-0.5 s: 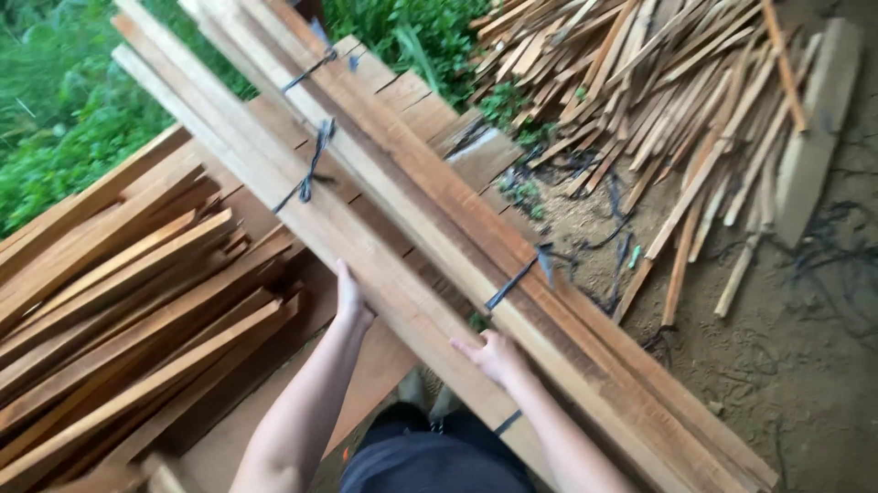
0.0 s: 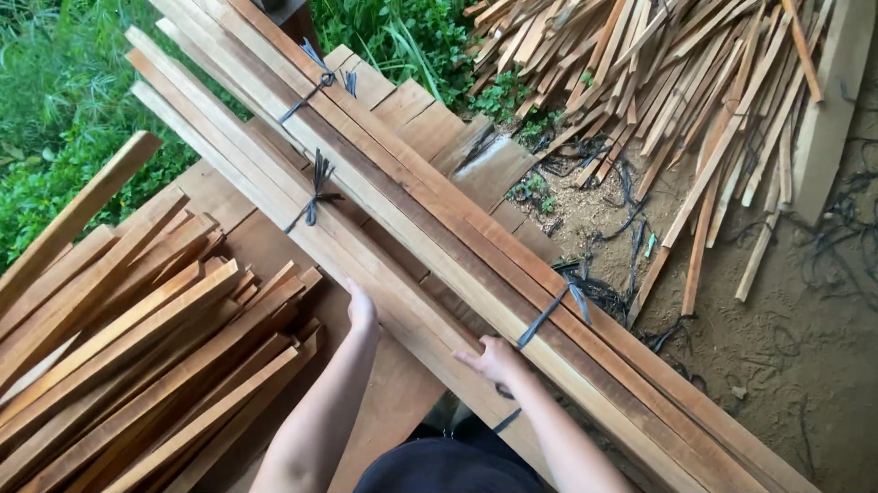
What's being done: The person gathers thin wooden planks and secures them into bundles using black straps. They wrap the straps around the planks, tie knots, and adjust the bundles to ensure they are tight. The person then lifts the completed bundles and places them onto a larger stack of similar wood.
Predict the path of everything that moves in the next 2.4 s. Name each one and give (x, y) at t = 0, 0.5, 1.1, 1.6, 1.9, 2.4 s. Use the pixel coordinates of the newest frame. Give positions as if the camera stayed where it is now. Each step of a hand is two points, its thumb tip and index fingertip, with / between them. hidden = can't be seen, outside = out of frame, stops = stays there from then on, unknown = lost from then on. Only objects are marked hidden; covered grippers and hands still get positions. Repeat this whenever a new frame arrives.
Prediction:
small strapped bundle of pale wooden planks: (409, 315) (414, 296) (414, 287) (408, 290) (405, 289) (411, 297)
left hand: (350, 271)/(364, 294) (399, 301)/(397, 317) (422, 308)/(405, 310) (408, 319)/(400, 318) (408, 321)/(398, 319) (395, 329)/(396, 319)
right hand: (457, 351)/(479, 348) (432, 371)/(462, 313) (437, 359)/(464, 307) (434, 362)/(460, 310) (430, 361)/(456, 310) (432, 349)/(449, 315)

